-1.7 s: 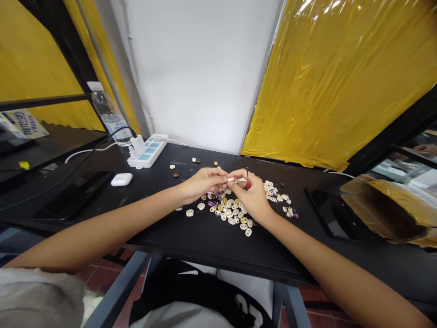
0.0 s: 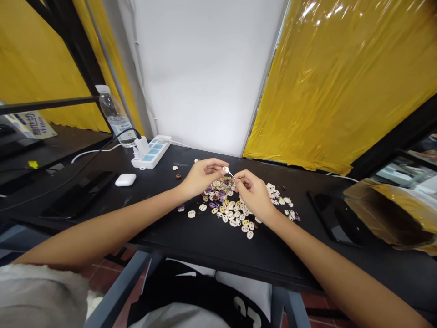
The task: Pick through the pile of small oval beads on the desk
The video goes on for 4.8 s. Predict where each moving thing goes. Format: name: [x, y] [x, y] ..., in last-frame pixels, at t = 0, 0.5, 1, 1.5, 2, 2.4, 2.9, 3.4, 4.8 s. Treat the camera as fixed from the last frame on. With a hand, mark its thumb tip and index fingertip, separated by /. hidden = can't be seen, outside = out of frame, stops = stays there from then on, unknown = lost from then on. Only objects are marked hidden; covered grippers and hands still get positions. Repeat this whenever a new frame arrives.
thin metal tool with red handle: [232, 176] [233, 180] [234, 181] [235, 181] [234, 180] [239, 174] [242, 179] [246, 179] [244, 198]
white oval bead: [225, 169] [227, 174] [227, 179] [228, 175] [227, 174] [230, 180] [230, 181] hidden hidden
left hand: [227, 173]/[228, 166] [227, 177]/[231, 171] [227, 183]/[230, 176] [230, 180]/[230, 173] [228, 176]/[229, 172] [231, 184]/[233, 178] [232, 184]/[232, 180] [225, 177]/[225, 173] [178, 209]/[182, 204]
right hand: [237, 180]/[234, 182] [236, 183]/[232, 184] [236, 183]/[231, 185] [236, 182]/[232, 184] [235, 182]/[233, 184] [239, 177]/[235, 183] [235, 180]/[236, 185] [238, 178]/[238, 183] [237, 219]/[247, 209]

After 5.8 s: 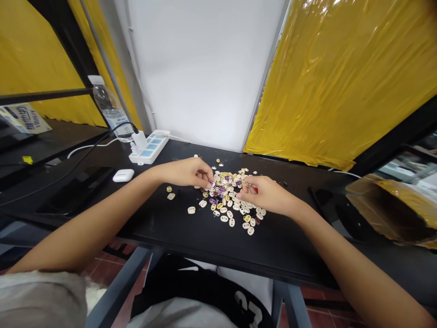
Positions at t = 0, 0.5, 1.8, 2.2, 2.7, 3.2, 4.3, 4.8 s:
thin metal tool with red handle: [251, 188] [244, 190] [251, 181] [251, 182] [243, 183] [234, 184] [241, 183] [243, 190]
purple oval bead: [210, 186] [225, 190] hidden hidden hidden hidden hidden hidden
small round white bead: [174, 163] [174, 163] [174, 163] [174, 166] [195, 164] [225, 179] [230, 176] [229, 184]
left hand: [211, 189]/[213, 188] [227, 194]/[231, 192] [178, 157]/[180, 156] [173, 167]/[175, 166] [194, 167]/[197, 164] [225, 184]/[229, 178] [234, 178]/[232, 174] [233, 187]/[232, 184]
right hand: [238, 196]/[248, 197] [228, 192]/[231, 199] [240, 179]/[246, 188] [240, 180]/[246, 188] [247, 178]/[245, 185] [235, 187]/[226, 185] [235, 185]/[234, 188] [235, 190]/[233, 194]

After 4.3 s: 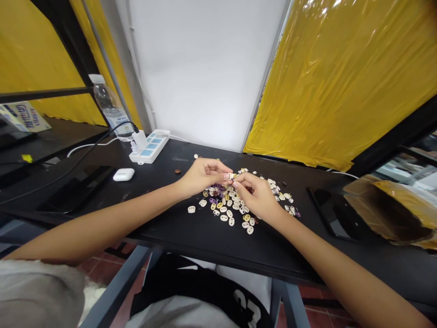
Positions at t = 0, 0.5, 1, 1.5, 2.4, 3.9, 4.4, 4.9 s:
thin metal tool with red handle: [240, 183] [242, 190] [242, 190] [241, 193] [245, 182] [246, 184] [243, 184] [241, 185]
small round white bead: [230, 176] [229, 184] [229, 185] [230, 187] [230, 178] hidden hidden hidden
round brown bead: [178, 171] [178, 171] [178, 171] [178, 171] [178, 171] [179, 174] [207, 167] [224, 175]
left hand: [233, 178]/[232, 174] [233, 187]/[231, 184] [227, 188]/[232, 188] [228, 191]/[225, 197] [234, 179]/[232, 184] [174, 176]/[178, 175] [208, 169]/[209, 168] [224, 175]/[223, 175]
right hand: [235, 184]/[234, 188] [235, 190]/[233, 193] [235, 191]/[233, 193] [235, 194]/[234, 197] [238, 181]/[236, 183] [236, 180]/[234, 184] [237, 184]/[234, 183] [234, 185]/[232, 185]

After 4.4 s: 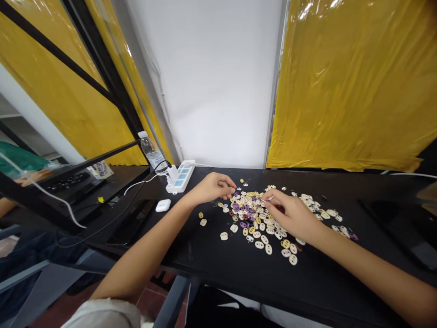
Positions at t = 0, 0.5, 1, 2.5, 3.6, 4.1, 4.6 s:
round brown bead: [234, 190] [252, 198] [260, 202] [259, 196] [261, 196] hidden hidden
left hand: [235, 191]/[236, 190] [252, 197]/[251, 196] [261, 209]/[260, 207] [257, 200]/[259, 195] [262, 196]/[261, 192] [256, 195]/[258, 192] [255, 197]/[260, 196]
right hand: [268, 204]/[264, 203] [265, 206]/[262, 206] [263, 208]/[269, 213] [266, 205]/[268, 209] [265, 200]/[267, 206] [268, 197]/[266, 199] [268, 198]/[262, 196]

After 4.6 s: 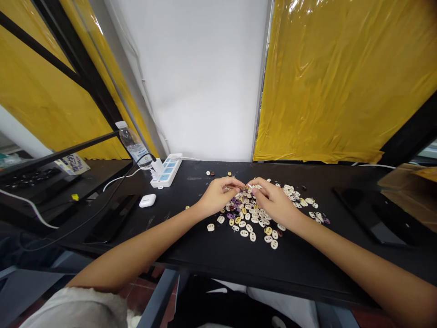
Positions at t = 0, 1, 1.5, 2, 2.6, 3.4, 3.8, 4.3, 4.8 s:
thin metal tool with red handle: [256, 189] [257, 190] [257, 202] [257, 199] [251, 199] [255, 195] [256, 192] [257, 189] [259, 188]
white oval bead: [210, 227] [212, 225] [238, 200] [243, 198] [241, 192] [244, 189] [245, 185] [245, 185] [247, 188]
left hand: [241, 189]/[246, 188] [210, 232]/[210, 227] [241, 204]/[242, 207] [245, 200]/[245, 206] [240, 192]/[240, 200] [247, 191]/[247, 195] [247, 187]/[249, 188] [247, 185]/[248, 189] [249, 189]/[250, 193]
right hand: [253, 190]/[248, 189] [253, 191]/[249, 190] [243, 203]/[245, 204] [245, 200]/[254, 206] [248, 200]/[251, 205] [250, 197]/[251, 203] [249, 193]/[251, 199] [249, 189]/[251, 194] [249, 189]/[251, 193]

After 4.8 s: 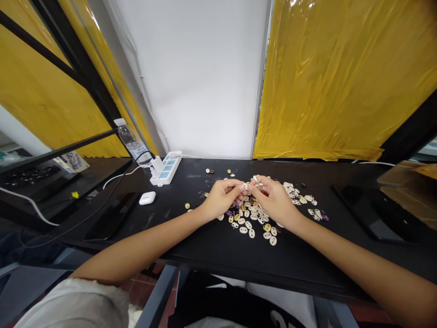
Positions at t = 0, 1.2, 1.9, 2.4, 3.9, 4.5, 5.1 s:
thin metal tool with red handle: [258, 186] [260, 185] [258, 186] [259, 186] [250, 191] [249, 194] [251, 195]
white oval bead: [247, 186] [262, 184] [261, 184] [261, 184] hidden hidden hidden
white oval bead: [190, 213] [190, 213] [190, 213] [192, 216] [240, 186] [242, 188] [241, 192]
left hand: [248, 186]/[249, 191] [210, 187]/[209, 189] [196, 202]/[194, 203] [192, 218]/[194, 208] [240, 186]/[241, 186] [240, 188]/[243, 183] [243, 194]/[244, 190]
right hand: [248, 187]/[250, 190] [253, 187]/[254, 186] [251, 188]/[253, 187] [251, 189]/[252, 189] [247, 193]/[241, 194] [251, 195]/[251, 197] [250, 198]/[250, 199]

